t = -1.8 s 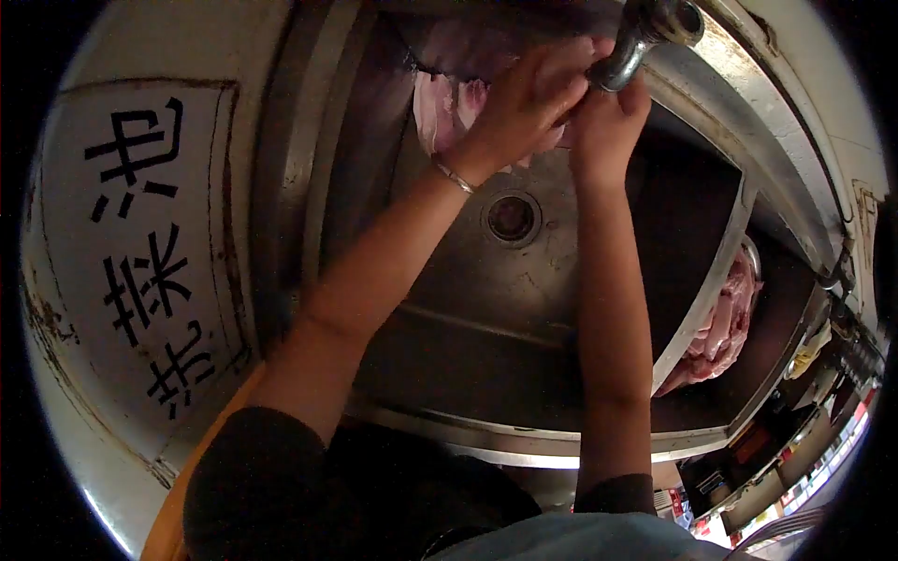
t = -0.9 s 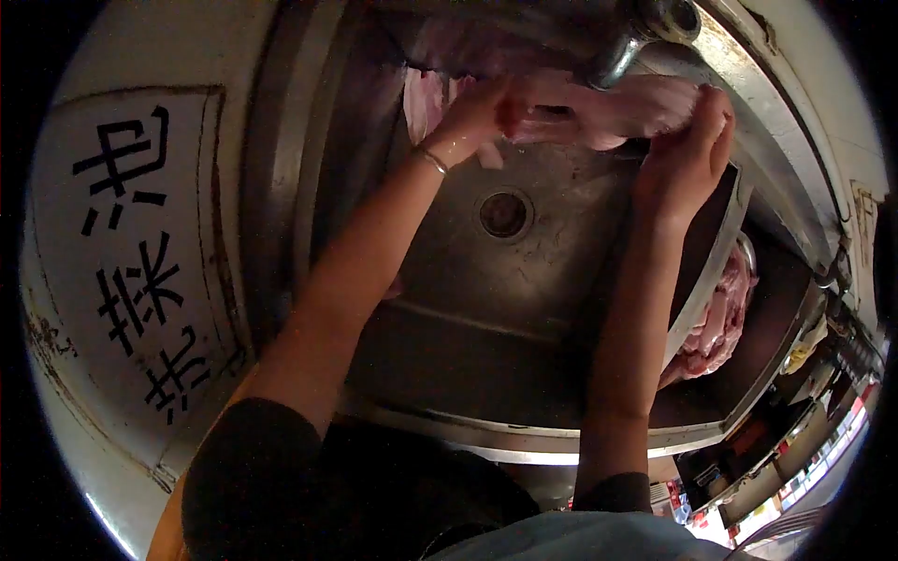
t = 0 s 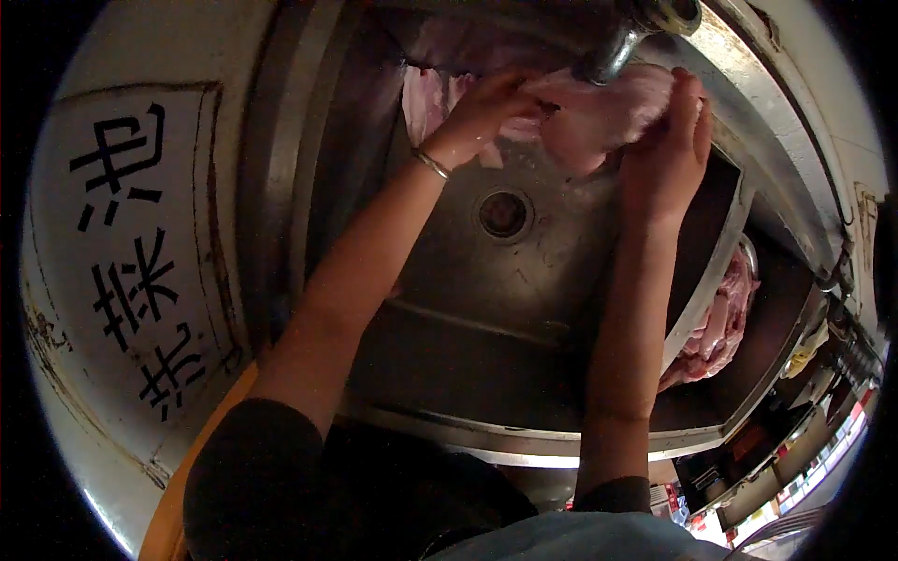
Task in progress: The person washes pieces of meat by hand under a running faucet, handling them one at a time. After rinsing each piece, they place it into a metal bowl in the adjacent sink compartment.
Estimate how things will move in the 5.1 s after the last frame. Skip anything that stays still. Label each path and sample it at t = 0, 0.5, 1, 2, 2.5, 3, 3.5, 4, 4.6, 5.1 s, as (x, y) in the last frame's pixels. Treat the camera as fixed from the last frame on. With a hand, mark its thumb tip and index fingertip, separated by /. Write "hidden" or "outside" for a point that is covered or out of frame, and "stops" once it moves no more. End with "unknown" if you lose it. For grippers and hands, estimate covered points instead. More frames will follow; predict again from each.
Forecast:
broad slab of raw pork: (600, 112) (596, 109) (613, 118) (623, 119) (571, 140) (582, 107) (522, 115) (550, 117) (572, 110) (565, 113)
left hand: (546, 96)/(559, 83) (538, 81)/(551, 68) (548, 84)/(563, 87) (542, 84)/(549, 84) (589, 95)/(591, 80) (502, 88)/(518, 92) (531, 67)/(542, 67) (570, 127)/(574, 109) (518, 82)/(538, 88) (558, 153)/(556, 132)
right hand: (683, 87)/(671, 69) (711, 95)/(685, 77) (718, 110)/(693, 87) (743, 117)/(718, 86) (622, 82)/(614, 65) (644, 79)/(624, 63) (530, 55)/(531, 48) (581, 59)/(580, 60) (613, 76)/(608, 65) (600, 67)/(590, 47)

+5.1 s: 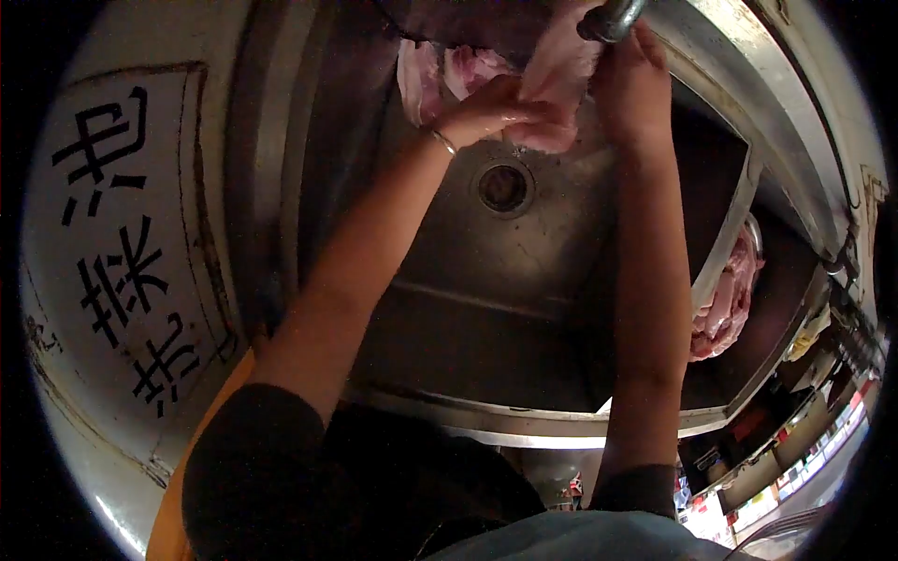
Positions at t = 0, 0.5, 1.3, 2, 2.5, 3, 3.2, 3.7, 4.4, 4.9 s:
broad slab of raw pork: (558, 73) (558, 77) (563, 114) (718, 327) stops
short piece of raw pork: (390, 268) (390, 268) (390, 268) (407, 278) (450, 262) (549, 73) (571, 83) (552, 81) (530, 68) (553, 73)
left hand: (552, 116)/(550, 95) (541, 41)/(554, 37) (544, 61)/(562, 47) (402, 265)/(394, 257) (428, 239)/(427, 238) (510, 40)/(498, 23) (513, 69)/(516, 57) (516, 53)/(525, 44) (476, 9)/(548, 53) (526, 65)/(543, 50)
right hand: (594, 19)/(582, 0) (600, 66)/(579, 55) (612, 112)/(597, 96) (719, 356)/(717, 340) (681, 304)/(692, 289) (548, 58)/(536, 55) (549, 48)/(541, 42) (590, 103)/(585, 93) (517, 78)/(515, 76) (577, 62)/(566, 59)

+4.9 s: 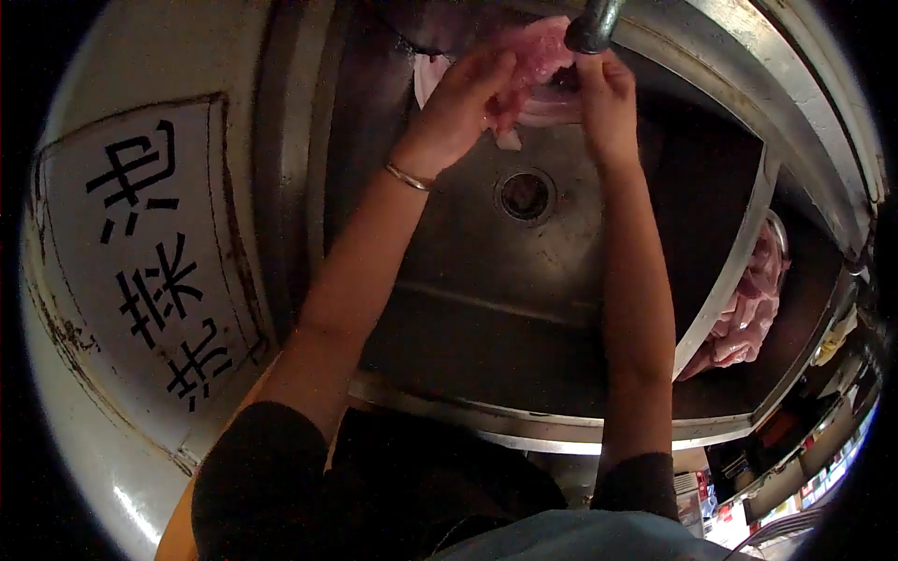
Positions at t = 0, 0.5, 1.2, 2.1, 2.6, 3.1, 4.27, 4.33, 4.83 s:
short piece of raw pork: (533, 56) (524, 57) (541, 62) (540, 58) (579, 76) (575, 71) (577, 94) (568, 96) (559, 89)
left hand: (511, 53)/(533, 37) (505, 75)/(521, 87) (538, 64)/(534, 38) (503, 34)/(526, 48) (570, 69)/(565, 43) (529, 64)/(540, 73) (604, 46)/(607, 58) (596, 39)/(598, 50) (600, 36)/(603, 47)
right hand: (569, 46)/(560, 45) (557, 9)/(532, 12) (537, 10)/(535, 7) (566, 45)/(566, 41) (588, 60)/(580, 42) (618, 45)/(606, 31) (574, 199)/(574, 191) (579, 179)/(580, 175) (566, 125)/(576, 109)

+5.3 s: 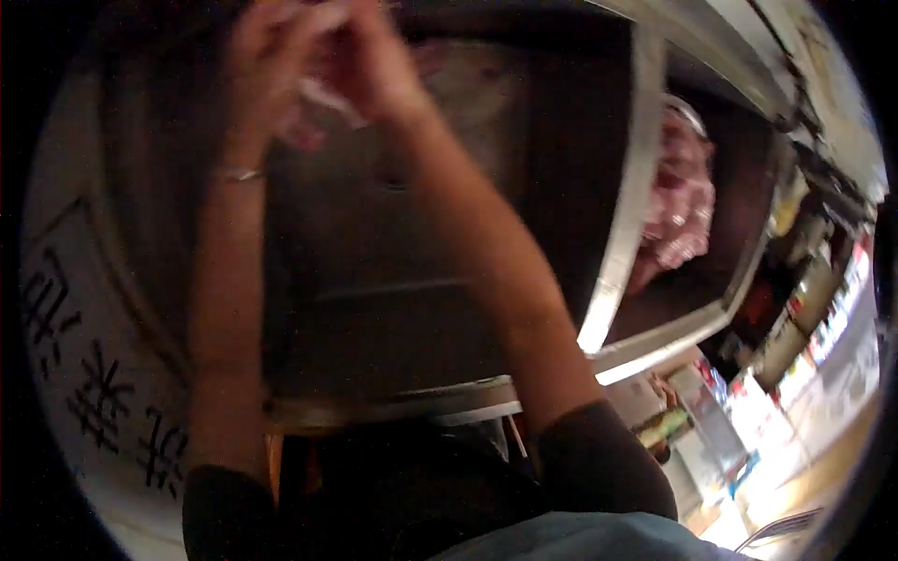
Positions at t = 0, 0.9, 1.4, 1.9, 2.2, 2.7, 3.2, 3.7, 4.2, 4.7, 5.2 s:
short piece of raw pork: (323, 35) (668, 141) (668, 157) (671, 143) stops
tapered fatty strip of raw pork: (331, 98) (331, 98) (306, 85) (304, 47) (296, 63) (287, 89) (309, 36) (334, 1) (311, 27) (257, 36) (254, 10)
left hand: (290, 27)/(297, 26) (367, 43)/(376, 31) (333, 112)/(339, 88) (293, 33)/(327, 21) (276, 17)/(325, 16) (295, 24)/(344, 53) outside (338, 21)/(352, 26) outside/(334, 1) (291, 27)/(318, 24) (322, 20)/(341, 8)
right hand: outside/(312, 20) (694, 149)/(661, 113) (674, 189)/(686, 172) (295, 31)/(311, 5) outside outside outside outside (374, 11)/(382, 7) (311, 12)/(323, 6) outside

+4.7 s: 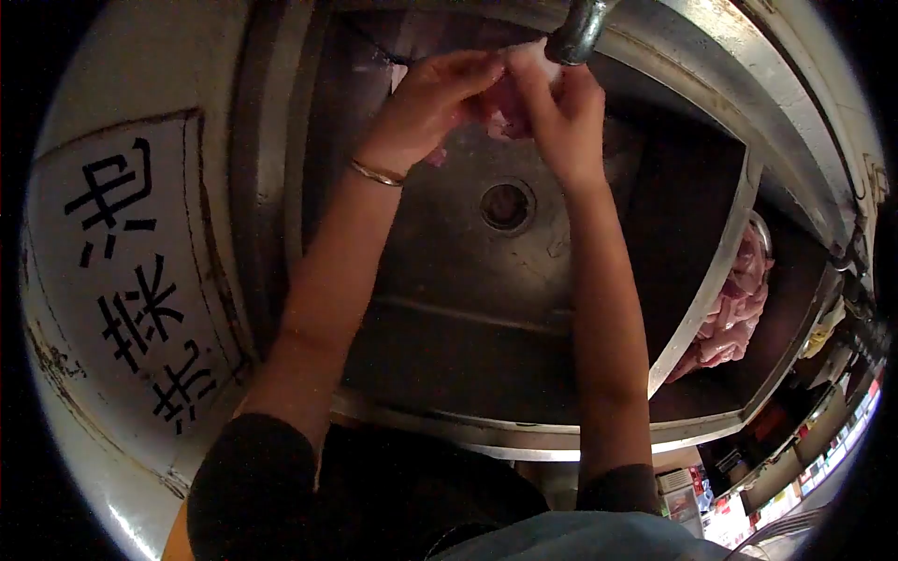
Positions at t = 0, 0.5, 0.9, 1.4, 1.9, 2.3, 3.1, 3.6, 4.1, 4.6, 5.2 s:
tapered fatty strip of raw pork: (516, 84) (511, 53) (517, 98) (501, 94) (521, 88) (539, 85) (723, 348) stops
long strip of pork belly: (505, 126) (505, 126) (505, 126) (505, 126) (505, 126) (514, 124) (530, 120) (517, 84) (499, 89) (486, 53) (490, 73)
left hand: (498, 67)/(513, 70) (517, 69)/(528, 60) (505, 58)/(514, 57) (476, 51)/(499, 41) (455, 26)/(511, 40) (558, 129)/(545, 72) (526, 140)/(517, 113) (523, 120)/(516, 85) (514, 78)/(517, 73) (439, 13)/outside (478, 67)/(470, 47)
right hand: (521, 62)/(527, 59) (534, 49)/(531, 34) (505, 68)/(513, 67) (492, 30)/(488, 33) (508, 35)/(516, 27) (525, 10)/(521, 25) (769, 349)/(772, 343) (527, 76)/(533, 64) (523, 31)/(524, 22) (525, 71)/(512, 75) (498, 76)/(511, 75)

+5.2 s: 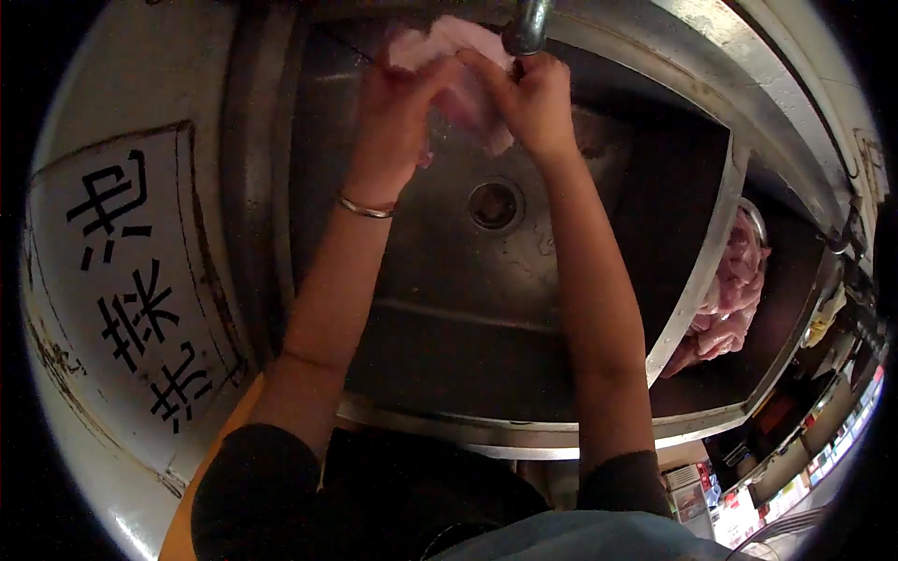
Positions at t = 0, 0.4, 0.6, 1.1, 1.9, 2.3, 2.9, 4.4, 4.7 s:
long strip of pork belly: (460, 70) (489, 69) (499, 67) (492, 58) (480, 92) (566, 40) (539, 71) (737, 304) (737, 304)
small scrap of pork: (446, 94) (446, 94) (446, 94) (446, 94) (446, 94) (446, 94) (446, 94) (481, 123) (528, 91)
left hand: (449, 65)/(442, 48) (457, 58)/(477, 46) (472, 64)/(496, 52) (457, 51)/(461, 31) (464, 24)/(494, 18) (512, 88)/(520, 93) (523, 91)/(516, 56) (504, 134)/(502, 123) (526, 73)/(546, 74)
right hand: (471, 73)/(485, 71) (488, 135)/(494, 105) (510, 92)/(545, 48) (489, 63)/(496, 44) (488, 41)/(505, 27) outside (564, 51)/(563, 41) (584, 223)/(595, 207) (563, 198)/(563, 187)

